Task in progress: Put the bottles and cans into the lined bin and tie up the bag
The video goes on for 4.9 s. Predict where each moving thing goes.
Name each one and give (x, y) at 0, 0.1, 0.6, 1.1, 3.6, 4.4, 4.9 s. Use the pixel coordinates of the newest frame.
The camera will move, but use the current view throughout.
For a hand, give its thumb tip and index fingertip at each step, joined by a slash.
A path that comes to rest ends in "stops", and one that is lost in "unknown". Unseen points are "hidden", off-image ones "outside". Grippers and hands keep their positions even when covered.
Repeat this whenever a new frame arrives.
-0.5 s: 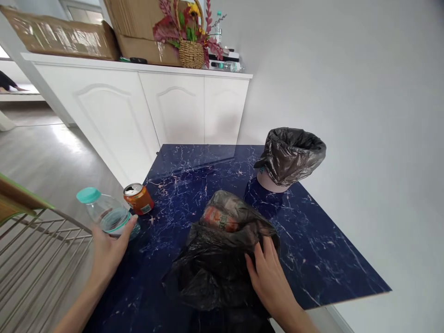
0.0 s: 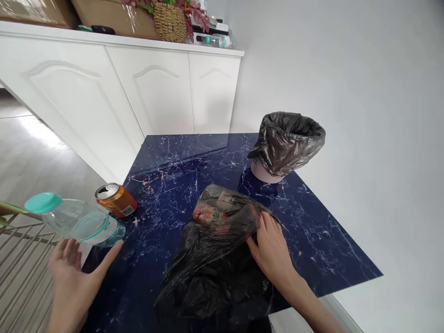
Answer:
clear plastic bottle with teal cap: hidden hidden hidden (314, 236) (60, 266) stops
orange soda can: (212, 216) (212, 216) (212, 216) (212, 216) (247, 263) outside (76, 321)
loose black plastic bag: (216, 252) (216, 251) (221, 244) (250, 231) (247, 256) (244, 262) (244, 262)
right hand: (251, 228)/(250, 210) (251, 225)/(249, 208) (252, 225)/(247, 214) (286, 235)/(287, 225) (253, 278)/(251, 258) outside outside/(270, 324)

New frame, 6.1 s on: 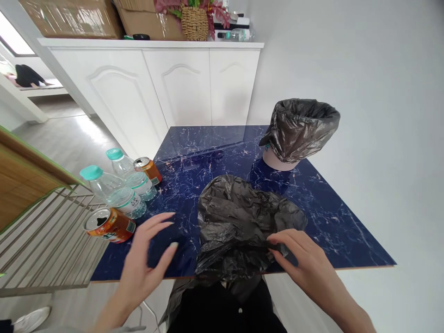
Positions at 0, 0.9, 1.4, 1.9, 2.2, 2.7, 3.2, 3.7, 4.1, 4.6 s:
loose black plastic bag: (243, 225) (230, 159) (238, 230) (226, 220) (232, 225) (234, 228) (252, 217) (242, 213) (239, 211) (239, 220)
right hand: (273, 249)/(267, 243) (367, 210)/(347, 183) (313, 268)/(292, 233) (249, 222)/(245, 202) (222, 315)/(207, 258) (257, 277)/(238, 258) (247, 239)/(245, 210) (248, 202)/(245, 188) (241, 214)/(240, 192) (215, 235)/(214, 206)

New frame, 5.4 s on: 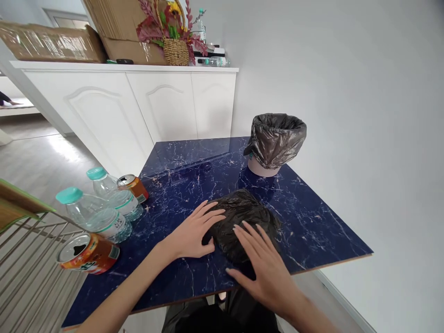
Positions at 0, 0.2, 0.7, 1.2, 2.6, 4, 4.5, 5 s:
loose black plastic bag: (243, 224) (243, 221) (239, 235) (232, 223) (236, 229) (295, 206) stops
left hand: (217, 235)/(230, 218) (214, 224)/(221, 220) (235, 244)/(243, 225) (235, 226)/(244, 207) (200, 198)/(203, 195) (205, 202)/(206, 203) (206, 203)/(207, 205) (207, 206)/(209, 207)
right hand: (234, 258)/(234, 227) (239, 249)/(228, 235) (257, 232)/(254, 223) (236, 227)/(236, 206) (245, 227)/(248, 223) (276, 199)/(281, 188) (266, 202)/(262, 190) (262, 206)/(259, 192)

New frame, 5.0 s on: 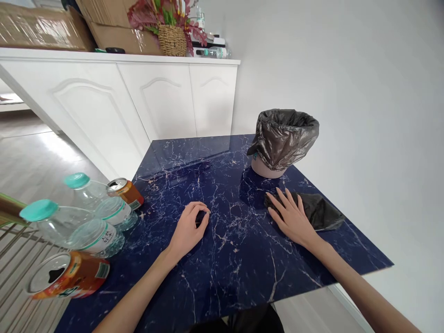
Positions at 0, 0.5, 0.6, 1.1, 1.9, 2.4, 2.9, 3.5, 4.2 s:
clear plastic bottle with teal cap: (80, 231) (80, 231) (80, 231) (80, 231) (80, 231) (80, 231) (80, 231) (80, 231) (16, 282)
small mauve waste bin: (277, 150) (277, 150) (277, 150) (277, 150) (272, 154) (230, 187) (220, 210) stops
black bin liner: (284, 138) (284, 138) (284, 138) (284, 138) (278, 141) (231, 172) (222, 194) stops
left hand: (209, 214)/(211, 215) (200, 265)/(206, 243) (193, 273)/(199, 247) (180, 284)/(187, 263) (174, 283)/(182, 266) (173, 281)/(181, 263) outside/(156, 314) (39, 263)/outside unknown
right hand: (269, 213)/(266, 196) (259, 257)/(248, 233) (259, 256)/(248, 233) (260, 254)/(249, 233) (279, 140)/(286, 136) (247, 180)/(255, 181) unknown

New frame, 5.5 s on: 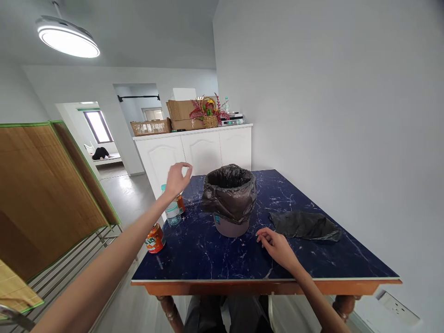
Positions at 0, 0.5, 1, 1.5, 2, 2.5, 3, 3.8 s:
clear plastic bottle with teal cap: (172, 209) (171, 207) (204, 156) (232, 186) hidden hidden hidden hidden
orange soda can: (180, 203) (180, 203) (180, 203) (180, 203) (178, 206) (180, 208) (195, 161) (231, 186)
left hand: (193, 168)/(193, 168) (173, 187)/(168, 184) (199, 145)/(192, 137) (224, 172)/(225, 168) (186, 195)/(183, 190) (185, 200)/(182, 195) (191, 162)/(183, 149) (167, 219)/(164, 213)

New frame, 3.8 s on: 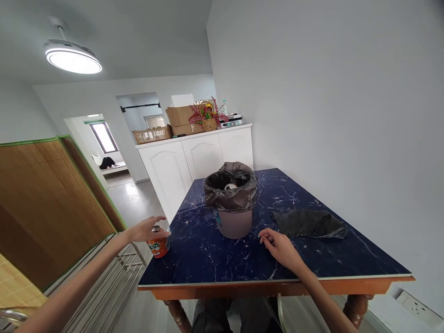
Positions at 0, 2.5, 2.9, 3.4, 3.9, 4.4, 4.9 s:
orange soda can: (158, 242) (222, 188) (222, 188) (222, 188) hidden hidden hidden
small mauve waste bin: (233, 206) (233, 206) (227, 216) (226, 220) stops
black bin liner: (231, 188) (228, 188) (222, 194) (218, 186) (224, 189) (225, 183) (221, 177)
right hand: (263, 238)/(259, 238) (248, 176)/(246, 178) (245, 178)/(243, 180) (248, 162)/(253, 151) (251, 178)/(256, 174) (254, 154)/(260, 161) (254, 142)/(257, 144)

